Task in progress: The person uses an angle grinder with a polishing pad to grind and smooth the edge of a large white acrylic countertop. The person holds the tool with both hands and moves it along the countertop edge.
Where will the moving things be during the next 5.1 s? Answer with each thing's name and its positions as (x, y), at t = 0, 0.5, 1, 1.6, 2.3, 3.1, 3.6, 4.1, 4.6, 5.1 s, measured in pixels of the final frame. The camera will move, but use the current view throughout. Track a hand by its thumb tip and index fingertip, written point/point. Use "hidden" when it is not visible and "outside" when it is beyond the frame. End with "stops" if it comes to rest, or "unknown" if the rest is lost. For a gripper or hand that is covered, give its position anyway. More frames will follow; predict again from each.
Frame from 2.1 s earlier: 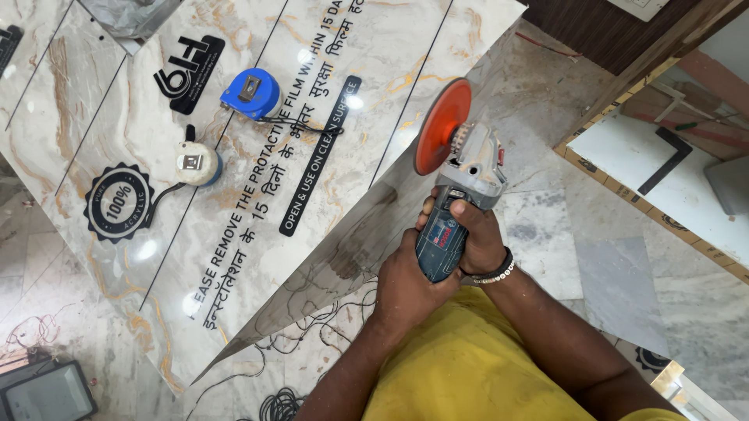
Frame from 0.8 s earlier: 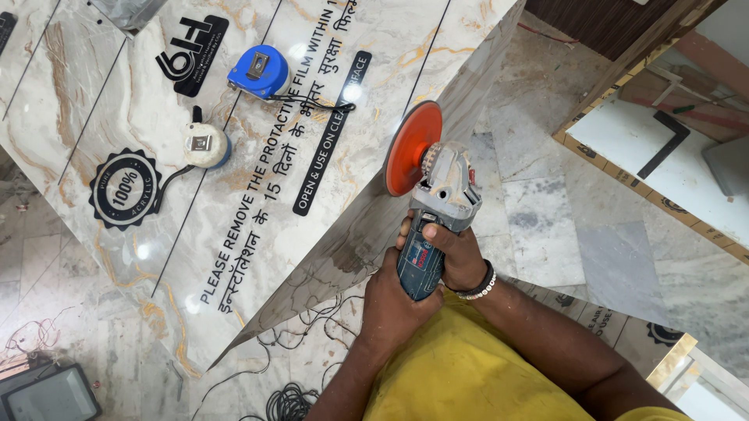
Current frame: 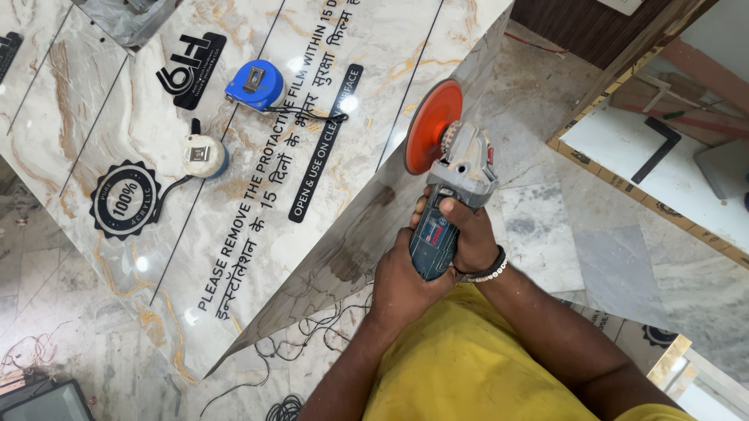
angle grinder with orange polishing pad: (452, 184) (449, 176) (431, 201) (417, 227) (444, 193) (411, 235) (396, 259) (428, 212) (418, 220) (398, 249)
left hand: (454, 269)/(420, 238) (454, 265)/(420, 234) (434, 285)/(406, 255) (424, 312)/(396, 277) (449, 288)/(415, 253) (418, 321)/(391, 289) (403, 344)/(377, 308) (437, 306)/(403, 271) (432, 309)/(397, 277) (401, 333)/(376, 298)
right hand: (446, 203)/(430, 191) (443, 194)/(427, 184) (423, 222)/(411, 208) (408, 253)/(398, 235) (439, 215)/(422, 204) (402, 260)/(392, 241) (385, 286)/(377, 265) (423, 237)/(409, 221) (410, 244)/(398, 227) (385, 274)/(379, 254)

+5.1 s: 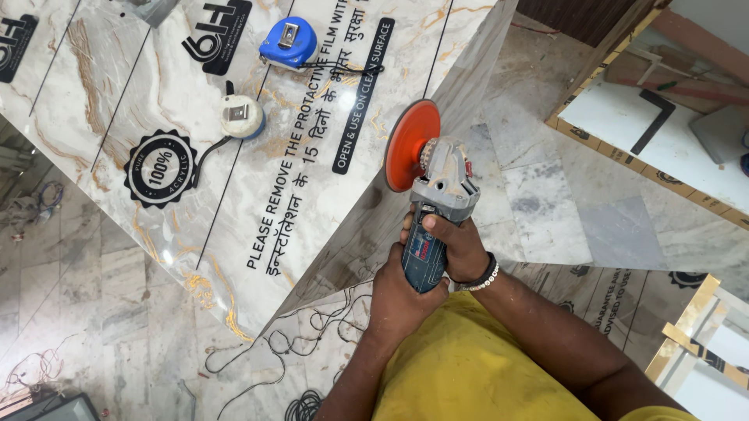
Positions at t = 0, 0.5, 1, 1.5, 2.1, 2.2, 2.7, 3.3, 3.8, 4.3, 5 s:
angle grinder with orange polishing pad: (437, 199) (434, 221) (466, 159) (450, 174) (433, 199) (432, 205) (434, 221) (468, 164) (447, 175) (431, 204) (431, 228)
left hand: (445, 281)/(415, 252) (444, 298)/(417, 271) (471, 249)/(437, 217) (461, 261)/(427, 233) (442, 284)/(411, 256) (440, 288)/(410, 258) (444, 301)/(414, 273) (477, 257)/(442, 227) (457, 263)/(426, 234) (441, 287)/(410, 257) (443, 309)/(413, 280)
right hand: (429, 220)/(416, 206) (428, 243)/(414, 227) (463, 177)/(446, 168) (445, 191)/(430, 182) (427, 220)/(414, 208) (424, 226)/(410, 214) (428, 246)/(415, 229) (464, 182)/(447, 173) (442, 193)/(427, 186) (422, 226)/(410, 212) (425, 254)/(411, 235)

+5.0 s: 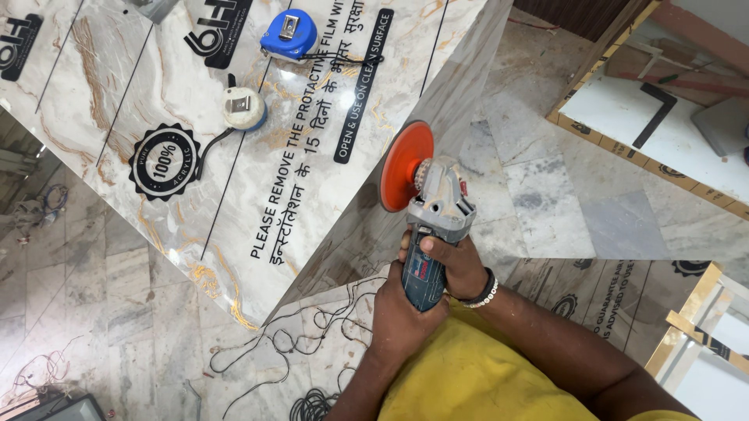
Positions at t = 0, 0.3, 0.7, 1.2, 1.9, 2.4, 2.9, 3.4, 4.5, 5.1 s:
angle grinder with orange polishing pad: (432, 218) (463, 178) (474, 135) (456, 158) (427, 197) (414, 222) (445, 199) (449, 173) (409, 230) (423, 231)
left hand: (445, 297)/(414, 269) (475, 264)/(439, 236) (484, 224)/(449, 199) (467, 244)/(434, 216) (440, 280)/(408, 250) (430, 303)/(401, 274) (456, 281)/(426, 254) (464, 261)/(434, 236) (427, 310)/(398, 284) (435, 313)/(406, 281)
right hand: (426, 242)/(412, 225) (458, 197)/(442, 186) (473, 150)/(453, 146) (450, 176)/(435, 169) (420, 219)/(408, 205) (406, 247)/(395, 230) (439, 222)/(426, 206) (442, 195)/(429, 185) (400, 257)/(390, 236) (413, 257)/(403, 238)

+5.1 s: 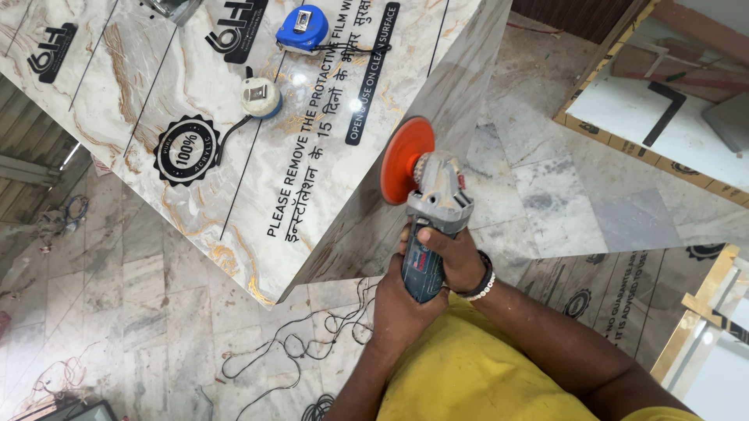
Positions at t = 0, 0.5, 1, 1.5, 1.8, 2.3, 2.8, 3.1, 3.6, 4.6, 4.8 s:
angle grinder with orange polishing pad: (432, 210) (443, 177) (425, 201) (407, 218) (406, 227) (452, 219) (481, 201) (444, 195) (421, 208) (395, 249) (409, 244)
left hand: (445, 290)/(416, 261) (457, 260)/(425, 238) (441, 281)/(411, 253) (426, 297)/(397, 271) (421, 308)/(393, 277) (457, 304)/(422, 268) (484, 288)/(452, 256) (458, 279)/(427, 254) (436, 289)/(408, 266) (413, 323)/(387, 297) (421, 323)/(394, 294)
right hand: (422, 233)/(412, 218) (438, 196)/(424, 189) (419, 224)/(407, 212) (399, 244)/(391, 228) (397, 255)/(390, 237) (449, 231)/(442, 223) (479, 225)/(461, 212) (444, 219)/(428, 205) (413, 231)/(403, 218) (387, 278)/(378, 258) (401, 273)/(390, 255)

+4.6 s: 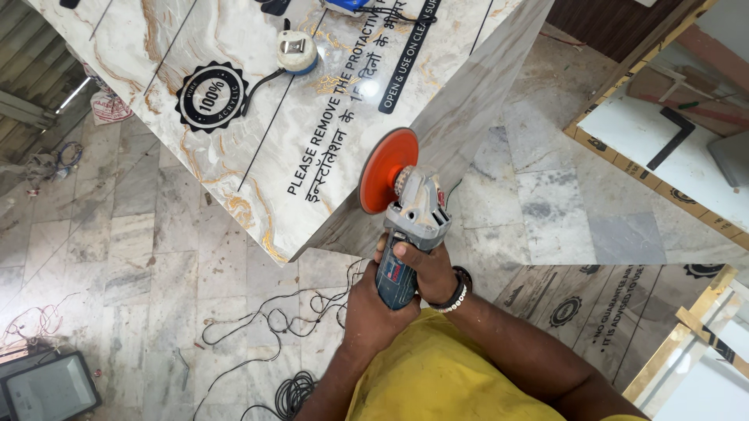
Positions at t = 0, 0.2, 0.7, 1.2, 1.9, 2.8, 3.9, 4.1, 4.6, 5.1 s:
angle grinder with orange polishing pad: (408, 222) (423, 219) (439, 187) (419, 209) (398, 236) (435, 200) (391, 236) (389, 243) (405, 243) (413, 215)
left hand: (417, 297)/(393, 270) (425, 298)/(401, 268) (444, 276)/(414, 247) (423, 292)/(399, 265) (406, 315)/(382, 287) (440, 290)/(409, 258) (395, 313)/(373, 284) (392, 320)/(369, 291) (406, 321)/(383, 291) (417, 295)/(392, 266)
right hand: (400, 247)/(390, 230) (414, 245)/(402, 227) (433, 209)/(418, 198) (410, 235)/(399, 220) (387, 264)/(380, 245) (427, 225)/(416, 211) (380, 264)/(373, 246) (376, 272)/(369, 253) (394, 270)/(385, 252) (402, 239)/(394, 222)

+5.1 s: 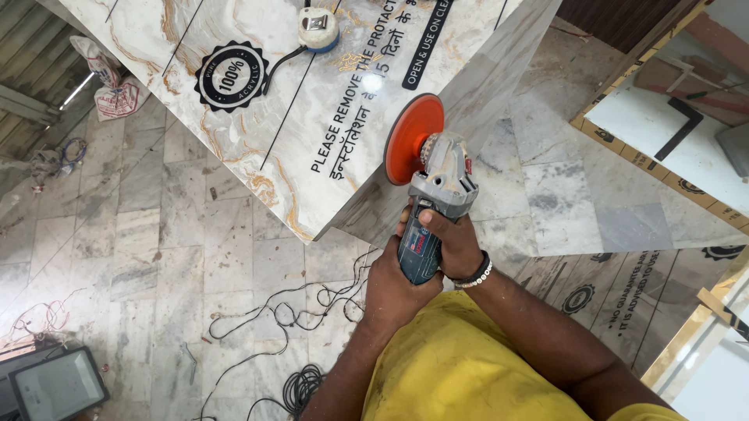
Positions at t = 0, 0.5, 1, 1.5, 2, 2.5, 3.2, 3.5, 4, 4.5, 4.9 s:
angle grinder with orange polishing pad: (434, 192) (417, 208) (400, 226) (405, 245) (440, 193) (409, 215) (413, 232) (421, 202) (405, 217) (391, 235) (382, 250)
left hand: (439, 273)/(412, 245) (421, 288)/(396, 260) (403, 305)/(380, 274) (404, 320)/(382, 288) (448, 280)/(418, 251) (411, 295)/(388, 266) (410, 313)/(388, 282) (416, 289)/(392, 259) (402, 302)/(378, 269) (390, 316)/(368, 284) (384, 331)/(363, 299)
right hand: (426, 215)/(415, 200) (405, 236)/(397, 218) (386, 255)/(381, 236) (390, 272)/(383, 254) (432, 218)/(420, 204) (398, 240)/(390, 222) (404, 257)/(394, 238) (411, 226)/(402, 211) (393, 242)/(385, 225) (377, 264)/(371, 242) (370, 280)/(362, 259)

